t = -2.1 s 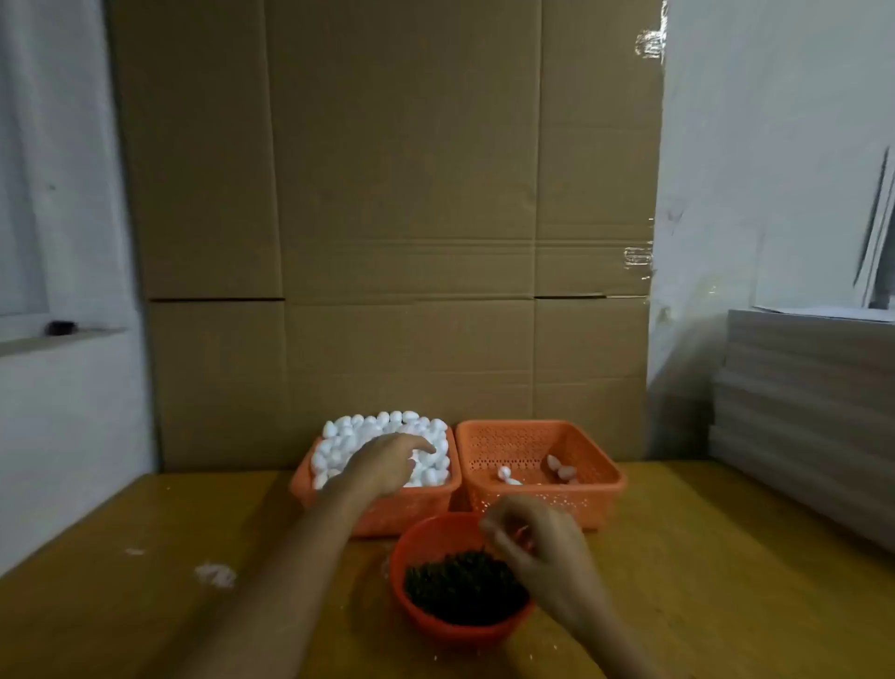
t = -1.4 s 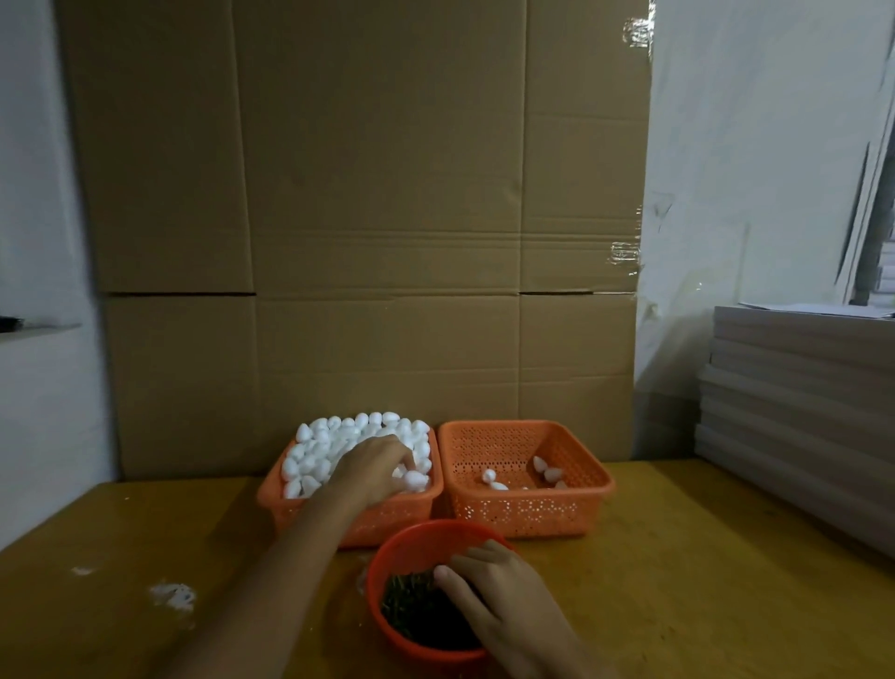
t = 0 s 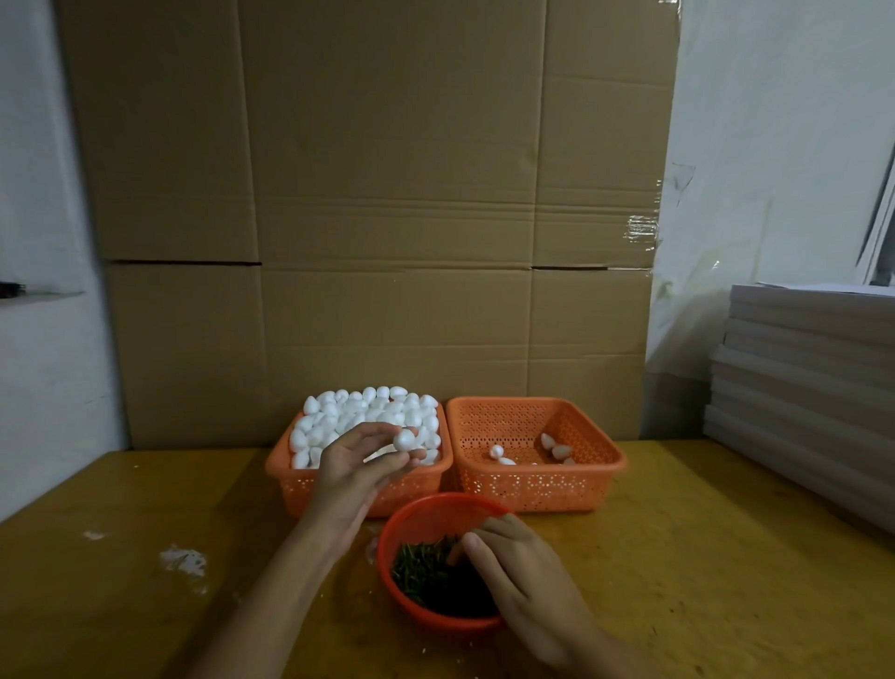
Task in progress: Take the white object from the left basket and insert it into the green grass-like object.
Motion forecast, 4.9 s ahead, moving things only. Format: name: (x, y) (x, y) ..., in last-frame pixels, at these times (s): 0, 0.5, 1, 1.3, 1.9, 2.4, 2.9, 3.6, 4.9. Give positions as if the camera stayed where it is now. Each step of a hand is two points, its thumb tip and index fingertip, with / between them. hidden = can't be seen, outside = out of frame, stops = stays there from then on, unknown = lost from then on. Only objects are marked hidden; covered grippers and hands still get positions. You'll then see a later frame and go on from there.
white foam egg: (406, 440) (404, 451) (407, 448) (405, 447) (405, 446) (408, 448) (409, 451) (411, 455) (419, 464)
left hand: (411, 455)/(404, 436) (410, 463)/(409, 443) (414, 460)/(409, 435) (413, 457)/(408, 432) (411, 452)/(404, 429) (411, 452)/(409, 432) (409, 459)/(411, 440) (413, 467)/(414, 450) (427, 478)/(419, 454)
right hand: (468, 527)/(451, 560) (456, 540)/(462, 570) (455, 546)/(461, 570) stops

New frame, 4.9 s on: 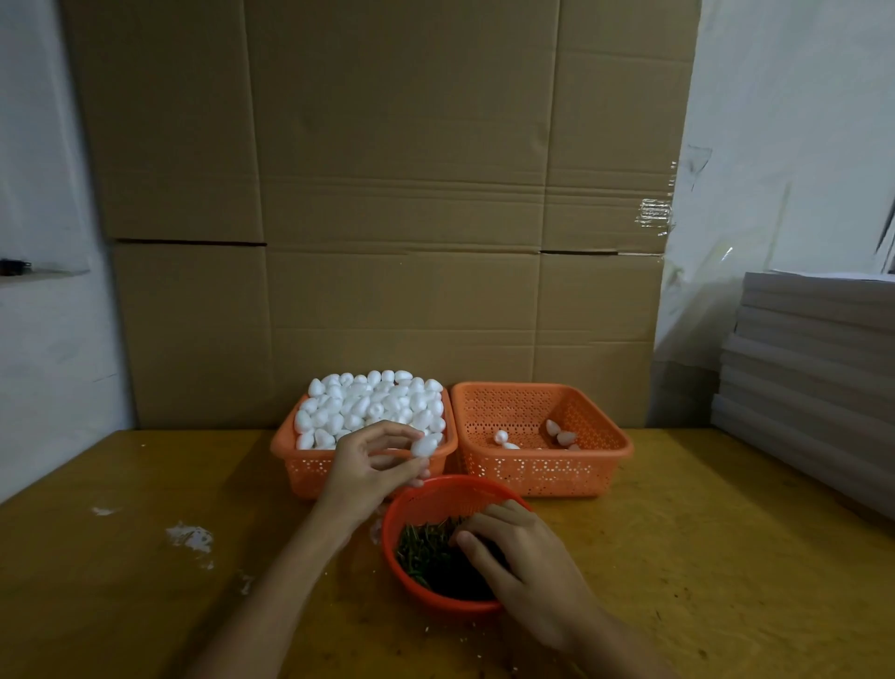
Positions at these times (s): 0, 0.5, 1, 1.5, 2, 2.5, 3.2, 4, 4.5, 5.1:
white foam egg: (424, 447) (421, 443) (411, 434) (406, 431) (399, 431) (420, 447) (442, 460) (461, 484) (459, 477) (447, 463)
short green stem: hidden hidden hidden hidden hidden (500, 497) (496, 493) (486, 493) (475, 486) hidden
left hand: (432, 460)/(424, 436) (428, 454)/(418, 434) (411, 433)/(412, 411) (397, 430)/(402, 418) (393, 425)/(405, 413) (421, 443)/(415, 437) (441, 458)/(449, 451) (461, 482)/(467, 466) (460, 480)/(465, 460) (446, 467)/(440, 439)
right hand: (459, 529)/(458, 549) (461, 528)/(465, 562) (452, 540)/(462, 571) (460, 547)/(462, 562) (483, 560)/(473, 557) (514, 495)/(508, 497) (507, 501)/(504, 486) (499, 506)/(494, 494) (478, 493)/(483, 485) (461, 476)/(467, 471)

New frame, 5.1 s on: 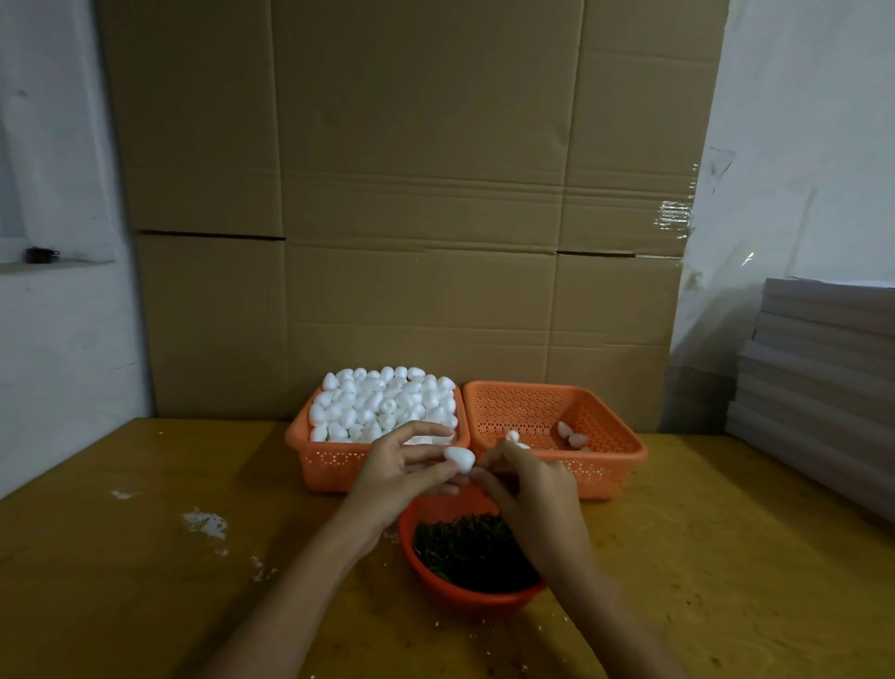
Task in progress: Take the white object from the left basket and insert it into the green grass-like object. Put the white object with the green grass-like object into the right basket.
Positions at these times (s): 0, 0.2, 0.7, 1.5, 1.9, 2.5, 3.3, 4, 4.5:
white foam egg: (460, 459) (466, 464) (473, 465) (475, 468) (477, 461) (548, 424) (567, 439) hidden hidden
left hand: (459, 464)/(453, 436) (465, 468)/(459, 446) (470, 463)/(473, 436) (471, 475)/(473, 443) (476, 465)/(474, 421) (463, 452)/(464, 441) (483, 511)/(478, 521) (430, 447)/(435, 436) (406, 428)/(391, 449)
right hand: (473, 473)/(480, 469) (470, 484)/(473, 484) (474, 486)/(472, 487) (478, 486)/(474, 478) (478, 484)/(473, 482) (550, 445)/(543, 446) (566, 430)/(569, 465) (464, 552)/(458, 534) (463, 550)/(458, 538)

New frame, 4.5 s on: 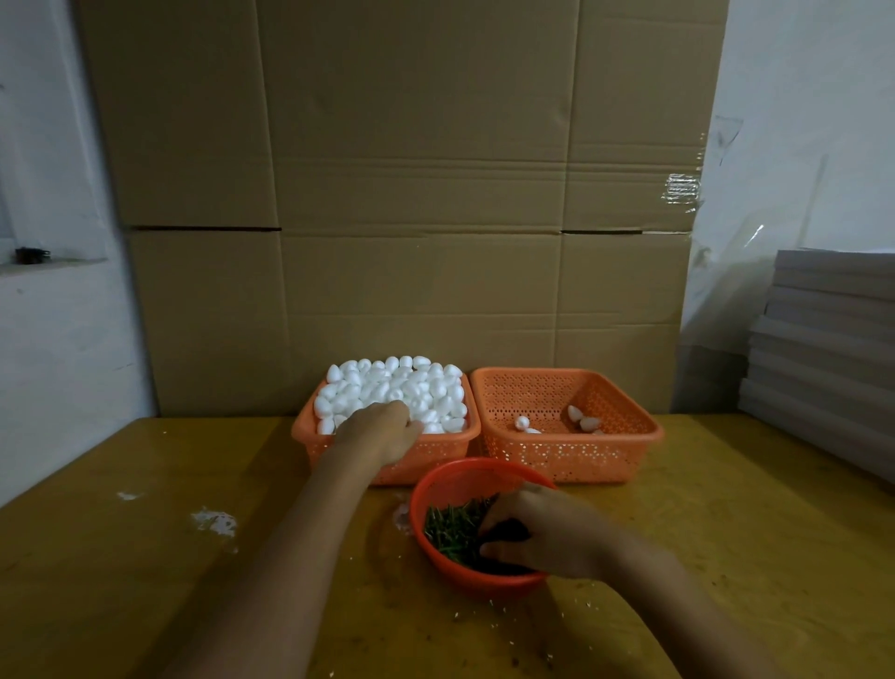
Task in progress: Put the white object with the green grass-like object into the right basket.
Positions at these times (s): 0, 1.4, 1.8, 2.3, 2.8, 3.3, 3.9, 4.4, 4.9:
white foam egg: hidden (451, 437) (451, 447) (461, 450) (463, 447) (464, 449) (468, 459) (472, 466) (476, 470)
short green stem: hidden (485, 499) (491, 476) (489, 493) stops
left hand: (415, 417)/(400, 439) (460, 446)/(450, 417) (467, 455)/(452, 423) (479, 467)/(468, 436) (473, 461)/(469, 429) (473, 468)/(459, 432) (477, 478)/(462, 447) (482, 480)/(467, 440) (484, 486)/(475, 444)
right hand: (480, 539)/(474, 527) (490, 503)/(483, 498) (500, 482)/(494, 473) (496, 497)/(491, 491) (491, 504)/(485, 500) (492, 504)/(486, 498) stops

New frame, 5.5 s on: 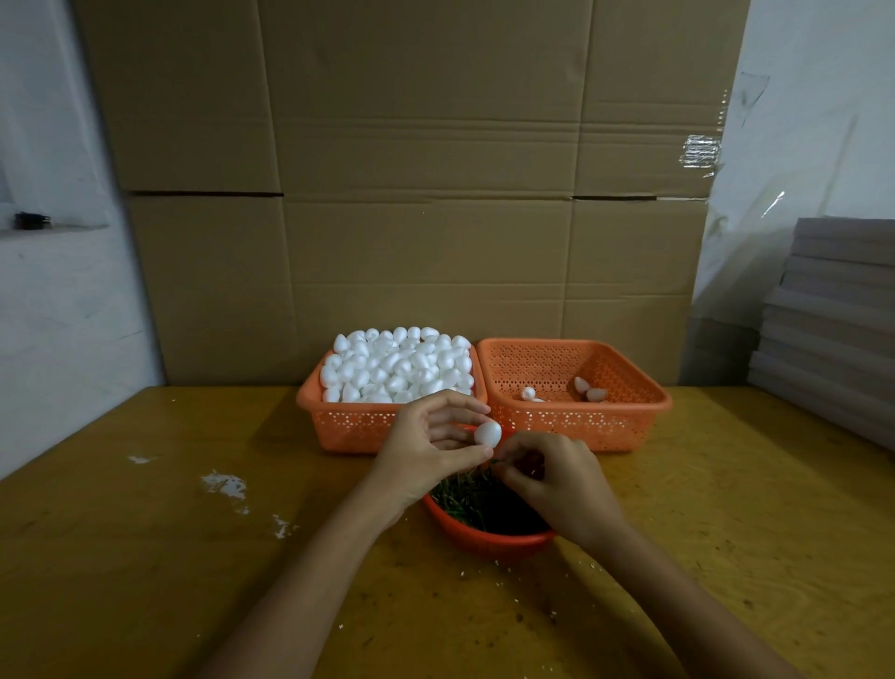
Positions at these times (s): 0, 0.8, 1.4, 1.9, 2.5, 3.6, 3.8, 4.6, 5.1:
white foam egg: (488, 434) (484, 423) (479, 424) (471, 411) (475, 415) (489, 427) (488, 424) (494, 438) (488, 433)
short green stem: (492, 462) (490, 461) (490, 445) (496, 422) (497, 424) hidden hidden hidden hidden
left hand: (496, 449)/(489, 409) (486, 428)/(492, 398) (481, 436)/(470, 413) (474, 418)/(472, 389) (475, 422)/(474, 397) (493, 435)/(489, 408) (489, 431)/(492, 399) (496, 446)/(494, 392) (486, 442)/(492, 409)
right hand: (499, 467)/(493, 460) (498, 466)/(491, 457) (498, 455)/(490, 448) (510, 431)/(506, 424) (510, 431)/(510, 428) (504, 442)/(517, 437) (498, 443)/(516, 437) (489, 448)/(508, 439) (491, 453)/(510, 440)

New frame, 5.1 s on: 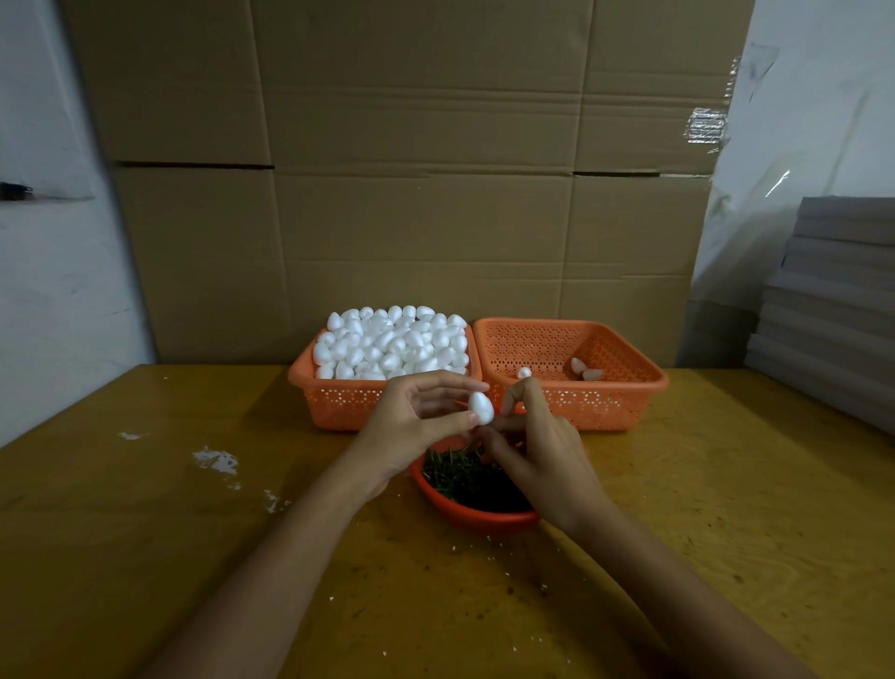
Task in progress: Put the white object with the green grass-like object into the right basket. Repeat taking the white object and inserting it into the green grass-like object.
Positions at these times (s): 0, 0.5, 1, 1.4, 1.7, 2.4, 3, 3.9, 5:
white foam egg: (481, 409) (484, 409) (581, 367) (595, 372) (581, 380) hidden hidden hidden hidden
left hand: (479, 418)/(486, 385) (481, 417)/(486, 383) (476, 415)/(475, 389) (482, 418)/(482, 405) (479, 417)/(481, 406) (494, 442)/(482, 448) (483, 443)/(476, 458) (408, 363)/(396, 377) (431, 404)/(420, 377)
right hand: (484, 429)/(503, 416) (486, 431)/(506, 418) (585, 378)/(598, 377) (599, 368)/(613, 372) (594, 369)/(617, 347) (479, 469)/(475, 460) (488, 477)/(481, 469) (483, 481)/(480, 473) (477, 463)/(478, 452)

